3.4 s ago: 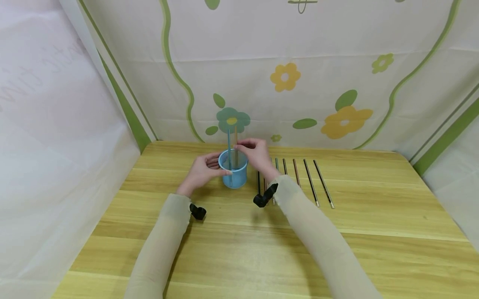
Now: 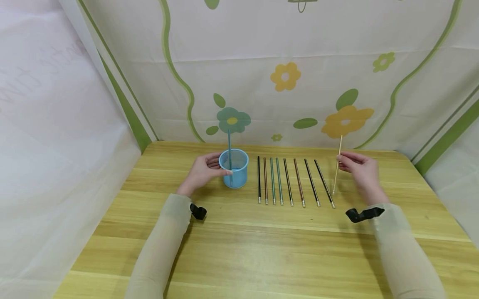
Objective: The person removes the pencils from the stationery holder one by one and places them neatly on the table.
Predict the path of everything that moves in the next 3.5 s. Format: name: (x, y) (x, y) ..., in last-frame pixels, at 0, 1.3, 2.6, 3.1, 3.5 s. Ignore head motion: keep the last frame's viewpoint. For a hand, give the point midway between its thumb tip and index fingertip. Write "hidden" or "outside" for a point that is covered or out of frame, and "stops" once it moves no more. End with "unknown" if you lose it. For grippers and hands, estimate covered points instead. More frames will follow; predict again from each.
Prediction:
pale yellow pencil: (338, 165) (335, 184) stops
right hand: (341, 154) (333, 173) (333, 173) (336, 168) (340, 163)

